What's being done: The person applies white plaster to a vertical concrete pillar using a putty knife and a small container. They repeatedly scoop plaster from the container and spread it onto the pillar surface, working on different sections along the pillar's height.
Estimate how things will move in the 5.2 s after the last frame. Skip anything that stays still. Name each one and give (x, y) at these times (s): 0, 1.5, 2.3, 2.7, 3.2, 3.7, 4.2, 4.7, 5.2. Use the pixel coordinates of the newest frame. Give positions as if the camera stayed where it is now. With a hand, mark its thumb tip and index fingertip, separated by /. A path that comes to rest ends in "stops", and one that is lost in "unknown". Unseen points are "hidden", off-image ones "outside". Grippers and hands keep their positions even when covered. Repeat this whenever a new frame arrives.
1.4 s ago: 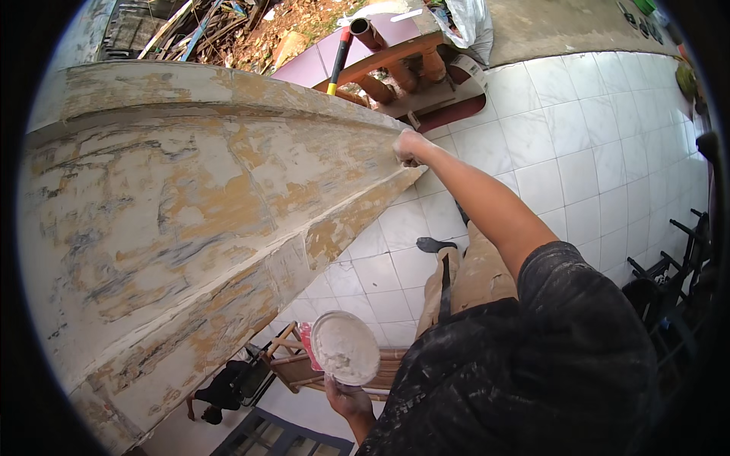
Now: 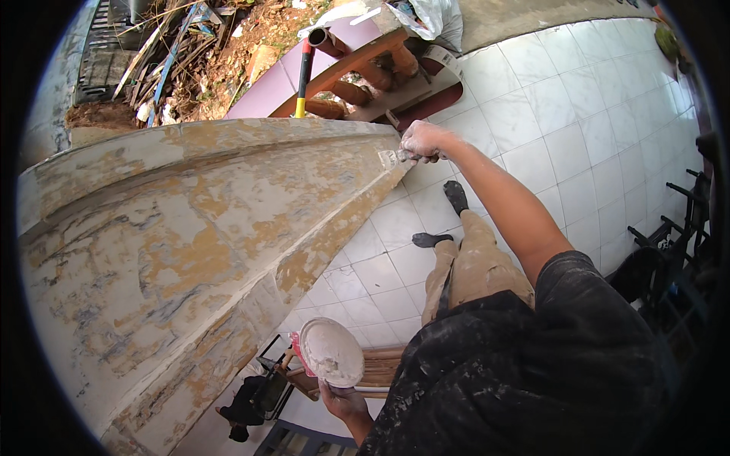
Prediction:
metal putty knife: (396, 157) (378, 167) (367, 162) (380, 160) (390, 154) (388, 152) (385, 156) (367, 163) (501, 154)
round plaster-covered lid: (332, 352) (336, 364) (337, 355) (334, 355) (339, 361) (344, 366) (354, 374) (411, 387) (489, 351)
red plastic scraper: (298, 351) (306, 361) (303, 354) (299, 356) (305, 361) (311, 367) (320, 379) (380, 396) (465, 378)
right hand: (407, 150)/(411, 160) (379, 161)/(382, 168) (371, 158)/(374, 166) (386, 156)/(387, 161) (399, 151)/(401, 157) (397, 150)/(402, 155) (391, 147)/(397, 155) (371, 160)/(374, 168) (517, 149)/(515, 158)

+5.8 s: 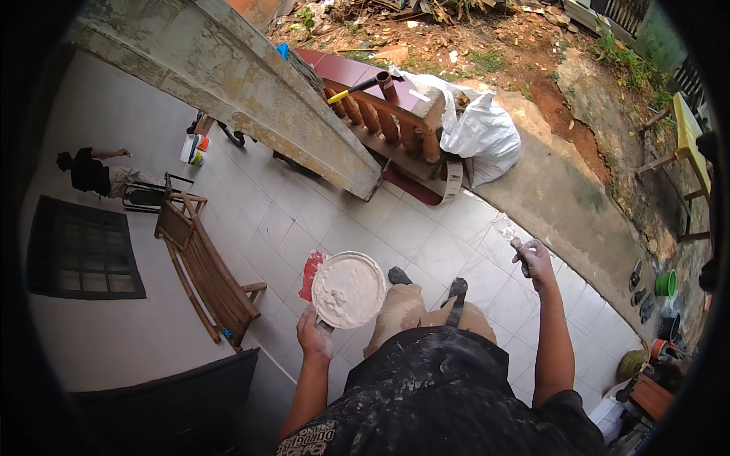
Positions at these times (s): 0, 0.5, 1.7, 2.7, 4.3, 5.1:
metal putty knife: (512, 238) (454, 194) (421, 118) (389, 102) hidden (182, 172)
round plaster-covered lid: (348, 290) (336, 263) (383, 246) (362, 225) hidden (181, 152)
red plastic scraper: (310, 276) (297, 261) (348, 255) (354, 257) hidden (173, 140)
left hand: (311, 309)/(314, 301) (305, 289)/(307, 281) (373, 276)/(368, 272) (373, 274)/(370, 273) unknown
right hand: (518, 244)/(523, 249) (469, 203)/(474, 208) (433, 118)/(441, 118) (412, 100)/(415, 99) (258, 156)/(272, 153) (177, 186)/(180, 179)

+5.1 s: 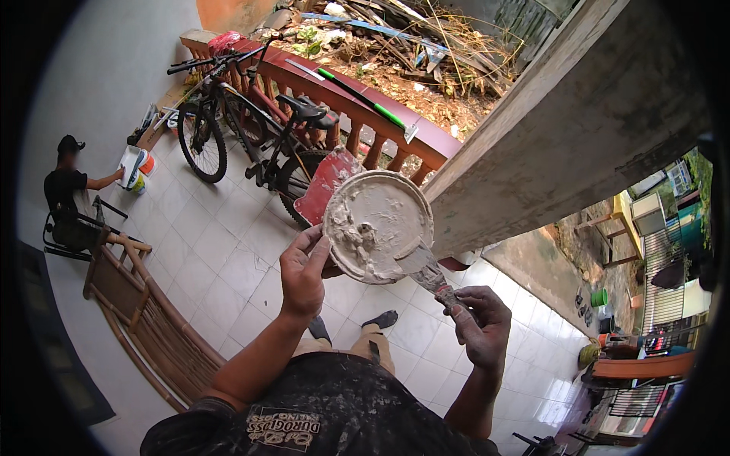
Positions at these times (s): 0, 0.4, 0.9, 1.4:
metal putty knife: (431, 277) (396, 280) (476, 245) hidden
round plaster-covered lid: (379, 227) (383, 254) (372, 257) (389, 180)
red plastic scraper: (324, 187) (341, 207) (328, 210) (345, 161)
left hand: (324, 237)/(331, 223) (339, 264)/(342, 248) (324, 267)/(329, 255) (333, 213)/(338, 204)
right hand: (454, 307)/(457, 294) (411, 297)/(412, 286) (495, 297)/(494, 276) unknown

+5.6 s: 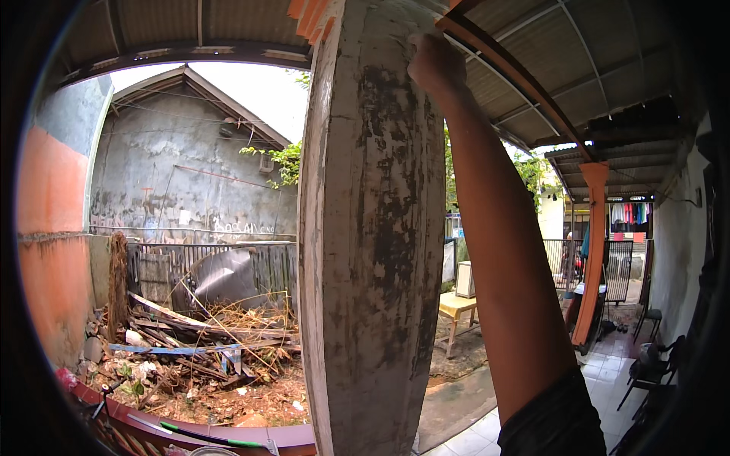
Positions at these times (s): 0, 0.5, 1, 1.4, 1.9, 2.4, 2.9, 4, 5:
metal putty knife: (415, 41) (410, 46) (394, 38) (411, 56) (413, 58) (404, 42) (391, 77) (409, 61) (402, 41)
right hand: (419, 62)/(413, 45) (412, 57)/(408, 38) (408, 50)/(399, 35) (432, 68)/(421, 54) (435, 68)/(422, 55) (418, 54)/(414, 41) (387, 96)/(389, 77) (412, 63)/(410, 63) (413, 42)/(415, 40)

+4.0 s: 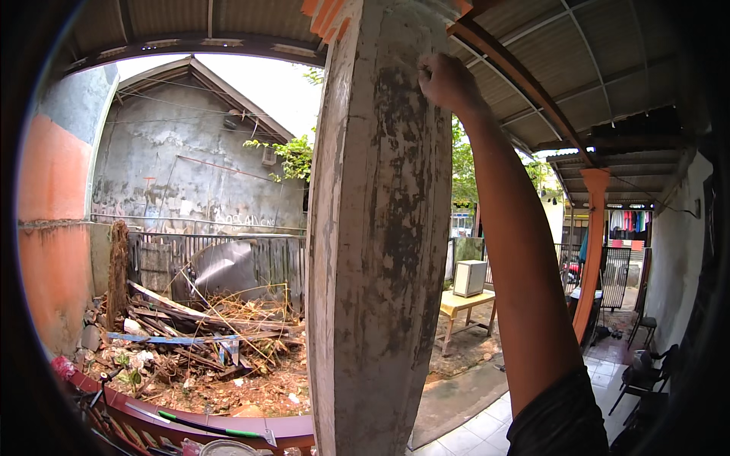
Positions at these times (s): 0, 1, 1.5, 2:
metal putty knife: (422, 66) (416, 47) (403, 95) (405, 73)
right hand: (425, 69)/(423, 68) (426, 48)/(428, 46) (416, 104)/(418, 98) (404, 71)/(405, 64)

